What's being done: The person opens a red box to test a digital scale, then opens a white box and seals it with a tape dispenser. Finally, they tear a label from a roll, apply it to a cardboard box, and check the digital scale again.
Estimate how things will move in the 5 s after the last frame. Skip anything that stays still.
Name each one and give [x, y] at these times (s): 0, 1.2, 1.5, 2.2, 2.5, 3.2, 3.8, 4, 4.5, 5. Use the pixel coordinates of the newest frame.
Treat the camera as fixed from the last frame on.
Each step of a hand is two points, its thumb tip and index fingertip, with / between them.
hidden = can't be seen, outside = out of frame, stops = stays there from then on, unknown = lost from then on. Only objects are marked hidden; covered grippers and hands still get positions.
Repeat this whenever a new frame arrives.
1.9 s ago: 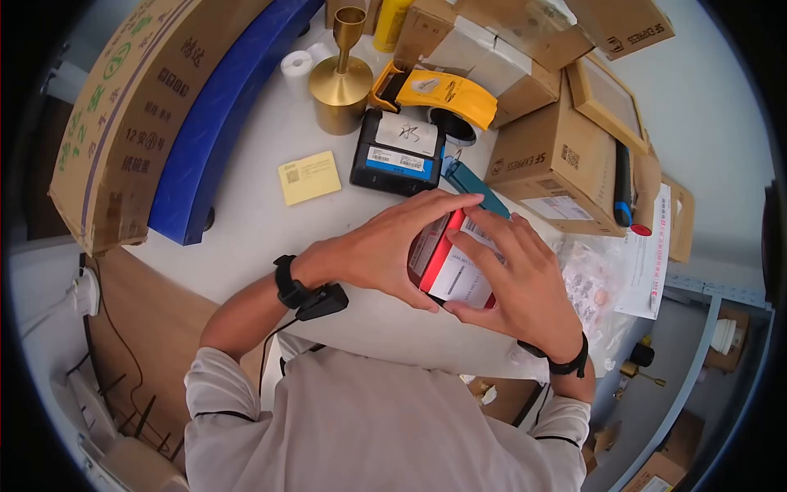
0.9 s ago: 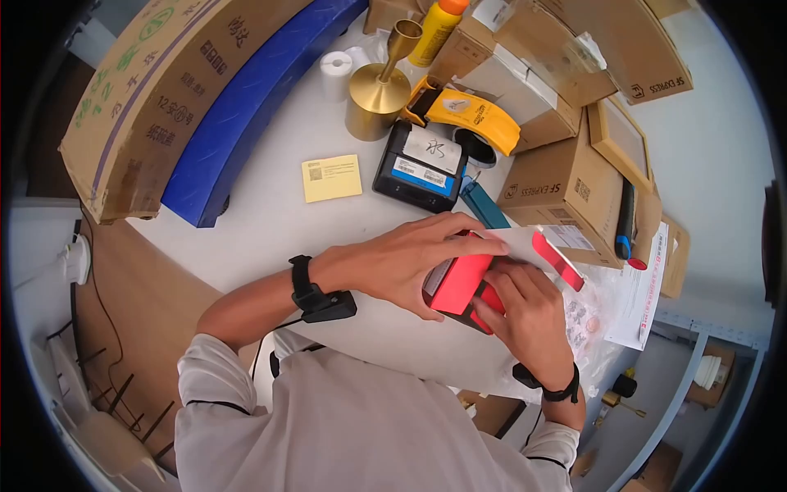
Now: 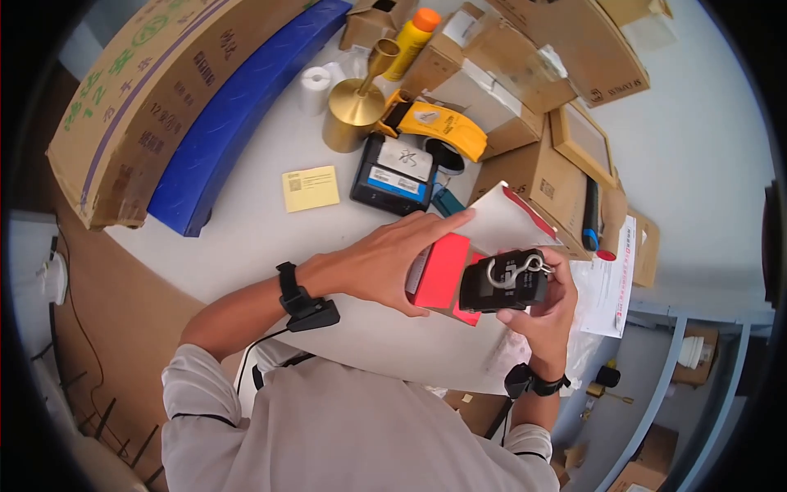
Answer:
small red box with white label: [445, 276] [479, 278] stops
black digital hanging scale: [504, 282] [558, 260] [547, 252] [506, 185] [503, 234] [503, 236] [507, 253] [510, 253] [561, 230] [555, 229]
left hand: [424, 310]/[470, 211] [551, 303]/[568, 226] [530, 302]/[558, 213] [506, 84]/[534, 170] [537, 150]/[520, 254] [534, 172]/[519, 233] [548, 206]/[519, 244] [540, 191]/[516, 239] [528, 239]/[501, 237] [516, 249]/[498, 239]
right hand: [485, 308]/[523, 250] [555, 296]/[588, 244] [560, 266]/[573, 231] [558, 240]/[568, 229] [505, 252]/[509, 226] [550, 221]/[539, 227] [535, 245]/[553, 260] [555, 235]/[549, 256] [614, 221]/[588, 239] [617, 220]/[591, 241]

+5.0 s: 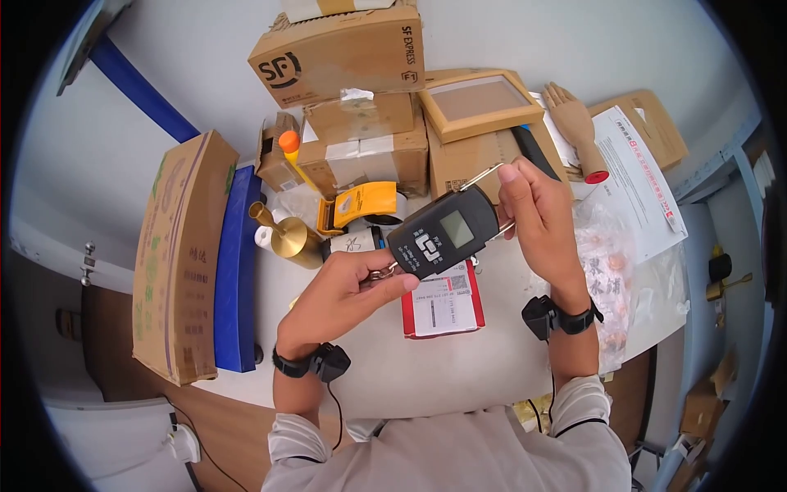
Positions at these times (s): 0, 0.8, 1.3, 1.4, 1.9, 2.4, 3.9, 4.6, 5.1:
black digital hanging scale: [444, 234] [458, 227] [484, 213] [487, 214] [496, 239] [487, 230] [489, 242] [473, 240] [466, 254]
left hand: [412, 279]/[411, 275] [421, 277]/[419, 269] [407, 262]/[407, 228] [400, 253]/[403, 226] [444, 302]/[433, 258] [364, 300]/[370, 289] [427, 302]/[398, 258] [451, 285]/[427, 229] [452, 294]/[425, 249]
right hand: [504, 167]/[509, 204] [499, 167]/[516, 205] [550, 144]/[531, 182] [553, 145]/[533, 182] [557, 145]/[534, 183] [538, 141]/[538, 188] [515, 156]/[543, 201] [500, 156]/[524, 203] [466, 198]/[512, 205]

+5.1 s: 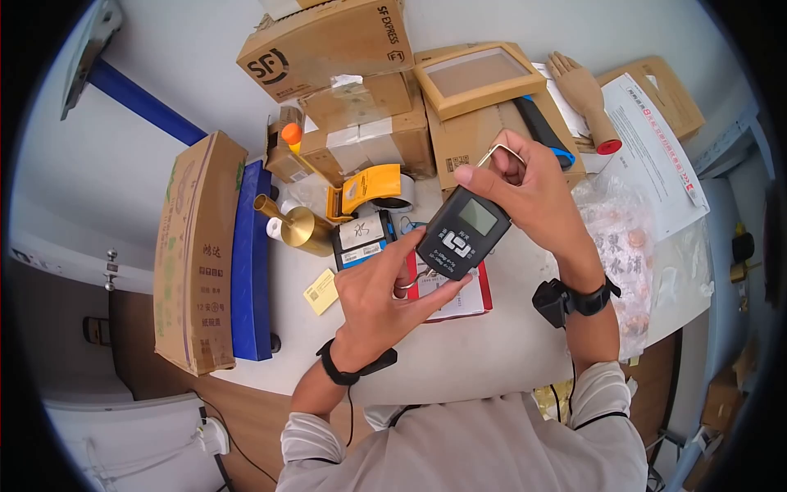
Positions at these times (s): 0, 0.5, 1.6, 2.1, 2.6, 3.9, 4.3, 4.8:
black digital hanging scale: [464, 232] [465, 237] [450, 243] [445, 253] [441, 251] [452, 260] [446, 286] [438, 283]
left hand: [455, 276]/[422, 229] [453, 286]/[423, 258] [441, 294]/[408, 267] [430, 270]/[437, 262] [429, 263]/[434, 251] [445, 278]/[445, 267] [463, 302]/[473, 272] [477, 303]/[456, 255]
right hand: [456, 173]/[510, 178] [454, 178]/[500, 183] [442, 188]/[459, 190] [441, 193]/[455, 191] [439, 192]/[452, 193] [453, 171]/[458, 197] [441, 195]/[437, 198] [456, 226]/[477, 232]

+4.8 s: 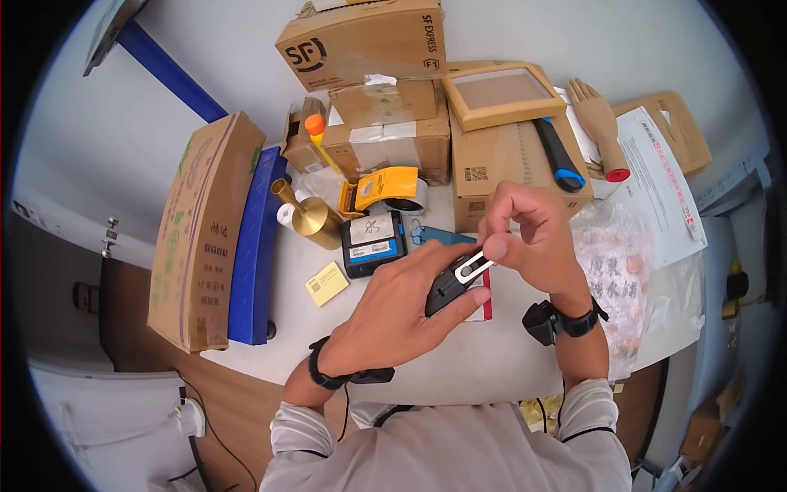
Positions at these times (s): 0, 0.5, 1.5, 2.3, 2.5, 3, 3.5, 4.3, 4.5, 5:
black digital hanging scale: [453, 282] [456, 293] [452, 287] [440, 283] [440, 287] [443, 289] [449, 295] [445, 275] [439, 279] [437, 269]
left hand: [486, 305]/[470, 258] [475, 309]/[462, 265] [479, 302]/[459, 267] [433, 219]/[469, 282] [423, 220]/[466, 280] [419, 211]/[467, 282] [435, 222]/[466, 293] [417, 205]/[462, 270] [414, 206]/[450, 279] [412, 212]/[446, 264]
right hand: [478, 229]/[494, 238] [464, 251]/[500, 263] [475, 247]/[454, 256] [467, 210]/[465, 215] [462, 224]/[465, 229] [448, 261]/[445, 235] [526, 221]/[405, 203] [445, 215]/[484, 236] [468, 198]/[500, 235] [447, 233]/[482, 244]

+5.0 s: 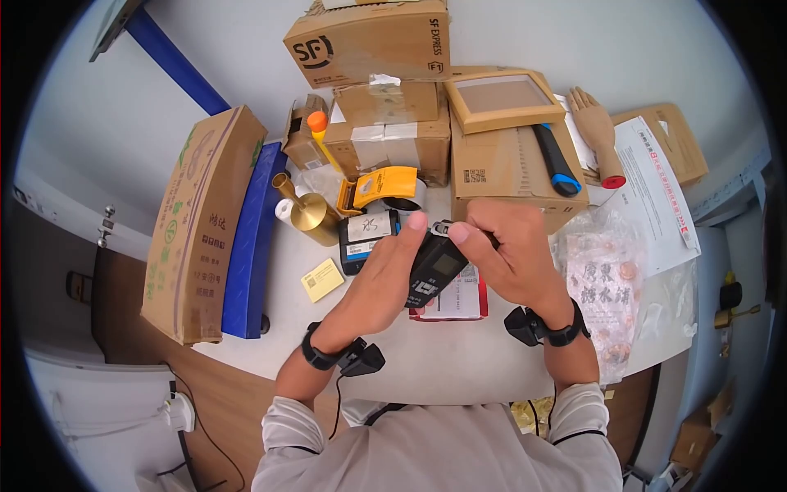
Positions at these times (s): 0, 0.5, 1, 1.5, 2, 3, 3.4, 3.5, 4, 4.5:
black digital hanging scale: [434, 266] [453, 275] [454, 284] [446, 282] [444, 265] [432, 280] [435, 279] stops
left hand: [412, 209]/[443, 262] [431, 238]/[430, 282] [468, 274]/[459, 296] [480, 298]/[457, 298] [461, 267]/[446, 249] [404, 220]/[440, 259] [410, 216]/[447, 263] [411, 216]/[448, 260] [403, 215]/[450, 247] [401, 211]/[452, 244]
right hand: [446, 231]/[479, 243] [454, 227]/[457, 208] [478, 199]/[457, 218] [444, 242]/[459, 245] [444, 264]/[443, 224] [465, 221]/[469, 212] [449, 228]/[449, 221] [447, 233]/[444, 223] [455, 214]/[449, 220] [462, 210]/[455, 216]

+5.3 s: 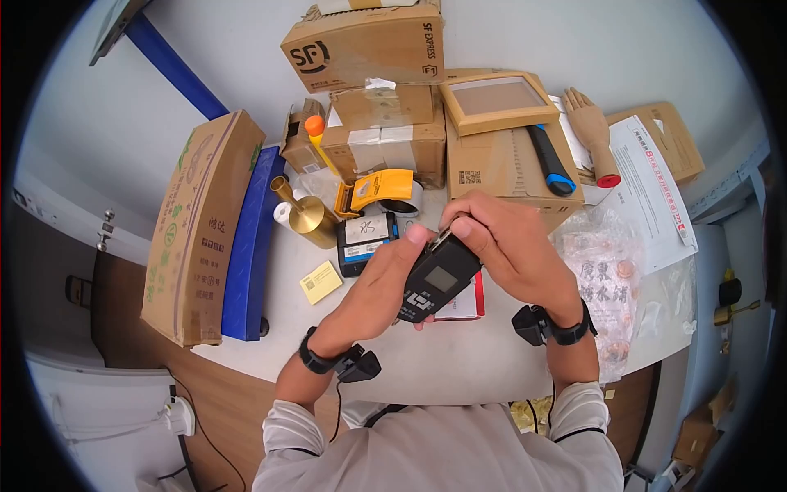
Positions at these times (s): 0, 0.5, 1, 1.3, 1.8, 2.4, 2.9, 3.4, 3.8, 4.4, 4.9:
black digital hanging scale: [437, 278] [427, 272] [426, 275] [428, 271] [440, 265] [466, 232] [475, 216] [488, 203] [462, 228] [468, 221] [472, 218]
left hand: [411, 218]/[454, 249] [397, 211]/[445, 257] [404, 212]/[444, 248] [403, 207]/[446, 247] [405, 199]/[450, 234] [439, 273]/[439, 254] [426, 256]/[426, 215] [406, 244]/[405, 202] [390, 229]/[387, 197] [399, 244]/[402, 211] [418, 245]/[421, 223]
right hand: [456, 228]/[449, 222] [448, 226]/[417, 195] [457, 245]/[404, 197] [473, 233]/[406, 191] [426, 232]/[441, 227] [462, 184]/[474, 199] [477, 169]/[484, 186] [499, 151]/[499, 172] [454, 184]/[470, 189] [460, 186]/[475, 187] [463, 183]/[479, 184]

